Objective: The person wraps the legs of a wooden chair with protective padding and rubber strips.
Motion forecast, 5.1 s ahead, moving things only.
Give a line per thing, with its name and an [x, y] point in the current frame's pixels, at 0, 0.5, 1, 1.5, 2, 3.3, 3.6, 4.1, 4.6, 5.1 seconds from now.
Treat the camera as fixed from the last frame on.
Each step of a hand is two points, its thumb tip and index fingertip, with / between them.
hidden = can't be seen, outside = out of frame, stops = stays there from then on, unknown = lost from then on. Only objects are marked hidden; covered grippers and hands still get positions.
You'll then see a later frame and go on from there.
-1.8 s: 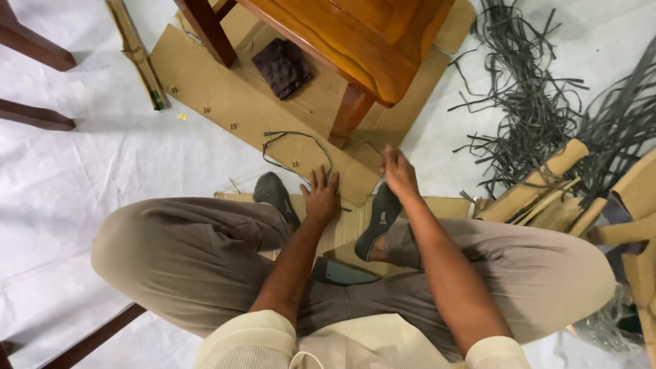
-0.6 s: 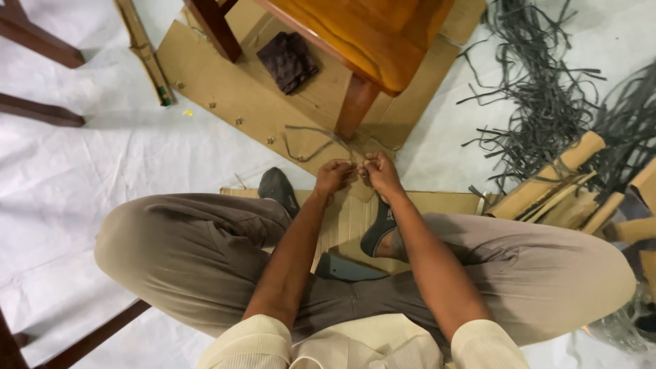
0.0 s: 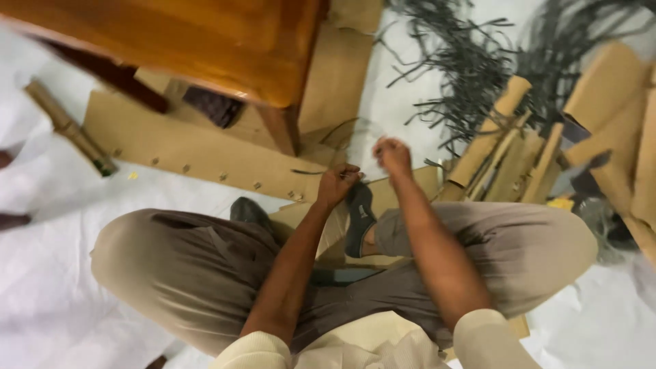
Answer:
long black rubber strip: [343, 128] [438, 199] hidden hidden hidden hidden hidden hidden hidden hidden
plain folded cardboard sleeve: [490, 131] [490, 131] [491, 135] [551, 134] [415, 69] [277, 133] [272, 122] [262, 116] [268, 120] [271, 127]
folded cardboard with grey tape: hidden hidden hidden [444, 148] [478, 151] stops
left hand: [359, 174]/[357, 170] [366, 175]/[362, 173] [362, 175]/[359, 174] [362, 172]/[359, 170] [372, 118]/[377, 111] [268, 140]/[249, 125] [292, 125]/[248, 98] [283, 127]/[236, 94] [301, 117]/[276, 100] [297, 117]/[275, 109]
right hand: [382, 139]/[378, 146] [456, 160]/[469, 163] [460, 171]/[460, 172] [538, 168]/[531, 159] [431, 148]/[421, 132] [292, 140]/[301, 114] [284, 136]/[300, 108] [262, 130]/[285, 94] [308, 154]/[309, 129] [398, 169]/[406, 168]

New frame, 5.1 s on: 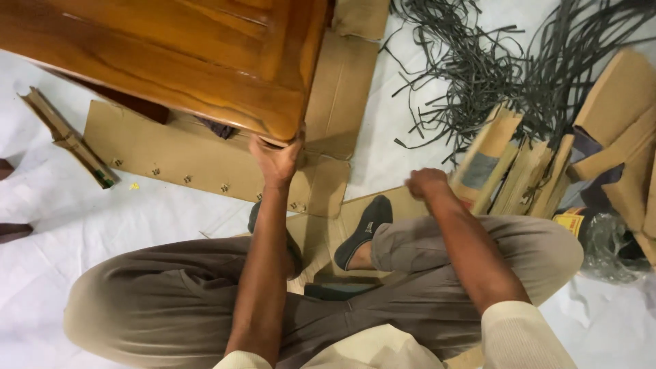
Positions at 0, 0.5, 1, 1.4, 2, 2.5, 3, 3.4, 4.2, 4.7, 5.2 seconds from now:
plain folded cardboard sleeve: [275, 142] [283, 148] [274, 141] [277, 136] hidden hidden [272, 135] [269, 139] [261, 132] [279, 142] [282, 142]
short black rubber strip: [420, 146] [419, 151] [353, 139] [371, 133] [346, 159] stops
black rubber tie strip: hidden hidden hidden hidden [411, 97] [405, 105] [365, 102] [301, 126] [281, 136] [286, 143] [285, 151]
left hand: [302, 130]/[279, 122] [304, 130]/[295, 126] [300, 129]/[280, 116] [307, 127]/[282, 110] [296, 146]/[278, 126] [299, 150]/[277, 136] [301, 129]/[273, 119] [243, 128]/[246, 99] [218, 120]/[243, 95] [260, 104]/[280, 104] [265, 117]/[267, 105]
right hand: [404, 177]/[412, 175] [419, 168]/[415, 157] [365, 136]/[357, 132] [384, 122]/[379, 121] [408, 124]/[414, 114] [405, 126]/[405, 124] [380, 105]/[375, 106] [307, 125]/[304, 121] [290, 129]/[283, 113] [294, 127]/[293, 134] [293, 128]/[290, 127]

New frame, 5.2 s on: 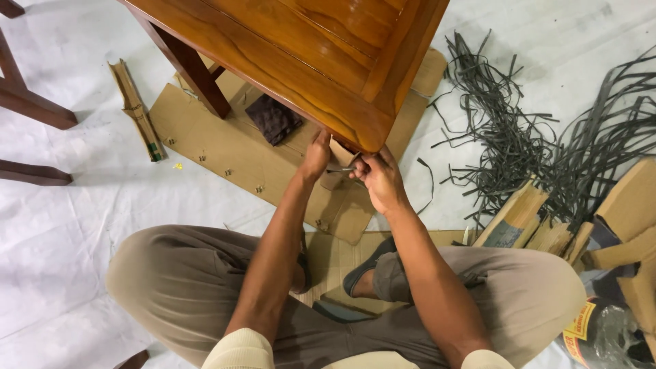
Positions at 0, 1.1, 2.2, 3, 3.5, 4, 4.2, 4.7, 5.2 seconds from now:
plain folded cardboard sleeve: [339, 161] [344, 144] stops
black rubber tie strip: [343, 169] [352, 160] [355, 156] [361, 157] [359, 158] [359, 157] [359, 160] [357, 160] [349, 160]
left hand: [328, 135]/[332, 126] [337, 159]/[338, 162] [348, 156]/[348, 159] [360, 166]/[354, 170] [361, 168]/[354, 173] [359, 166]/[352, 166] [360, 171]/[355, 166] [350, 182]/[344, 183] [340, 180]/[338, 188]
right hand: [365, 151]/[363, 149] [362, 154]/[361, 156] [373, 148]/[370, 147] [376, 152]/[374, 147] [376, 154]/[380, 150] [367, 159]/[365, 158] [367, 159]/[363, 161] [374, 165]/[370, 165] [350, 176]/[346, 164]

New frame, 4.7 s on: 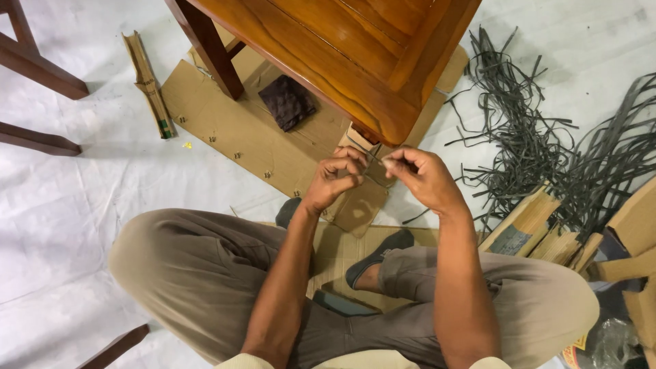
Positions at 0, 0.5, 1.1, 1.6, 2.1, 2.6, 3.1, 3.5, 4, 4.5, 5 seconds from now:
left hand: [361, 179]/[355, 180] [351, 177]/[348, 184] [357, 161]/[356, 160] [354, 166]/[362, 155] [358, 167]/[357, 161] [356, 160]/[352, 163] [351, 159]/[348, 161] [350, 155]/[347, 159] [349, 158]/[348, 161] [321, 162]/[323, 151] [367, 158]/[357, 152]
right hand: [388, 164]/[383, 162] [363, 174]/[360, 161] [370, 156]/[374, 157] [363, 168]/[366, 164] [370, 160]/[371, 158] [378, 156]/[383, 150] [383, 149]/[387, 147] [386, 147]/[388, 152] [387, 144]/[389, 149] [384, 144]/[382, 143] [385, 146]/[381, 143]

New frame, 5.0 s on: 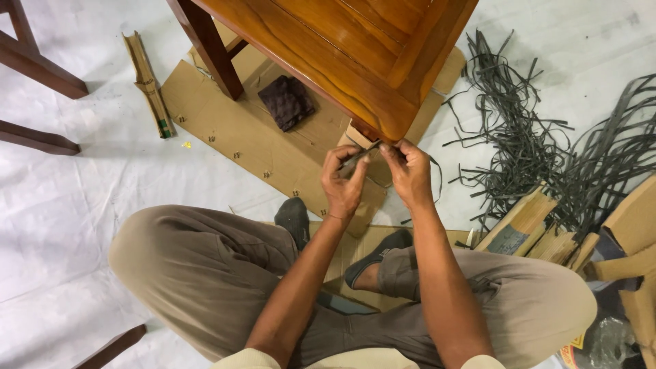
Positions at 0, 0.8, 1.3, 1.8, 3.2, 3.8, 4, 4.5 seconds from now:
right hand: [383, 147]/[379, 143] [383, 151]/[382, 150] [381, 166]/[378, 158] [378, 169]/[378, 160] [375, 155]/[378, 149] [375, 159]/[375, 153] stops

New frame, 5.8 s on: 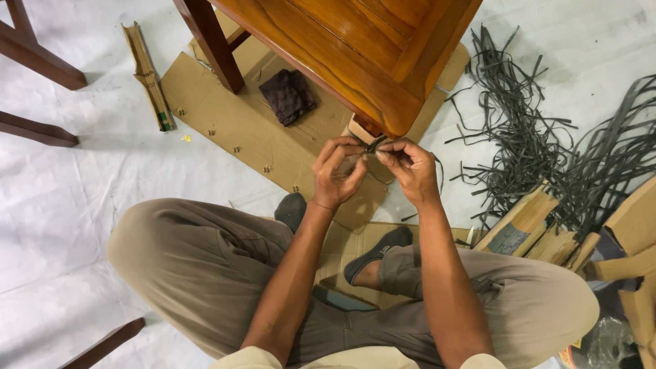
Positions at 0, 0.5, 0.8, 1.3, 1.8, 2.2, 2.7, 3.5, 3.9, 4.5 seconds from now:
plain folded cardboard sleeve: [360, 131] [360, 131] [360, 131] [360, 131] [360, 131] [360, 131] [357, 141] [358, 141] [354, 146] [350, 150]
short black rubber strip: [443, 183] [443, 183] [443, 183] [443, 183] [443, 183] [443, 183] [443, 183] [443, 183] [443, 183] [455, 192]
left hand: [361, 157]/[360, 150] [358, 159]/[358, 151] [355, 161]/[355, 151] [355, 160]/[352, 153] [355, 161]/[351, 152] [352, 158]/[353, 149] [368, 159]/[342, 127] [363, 154]/[345, 127] [369, 157]/[346, 128] [375, 202]/[369, 197]
right hand: [380, 156]/[381, 150] [390, 145]/[391, 146] [392, 142]/[391, 142] [397, 138]/[396, 141] [400, 137]/[398, 140] [406, 134]/[403, 136] [374, 158]/[378, 141] [373, 160]/[379, 137] [374, 161]/[382, 140] [439, 187]/[445, 184]

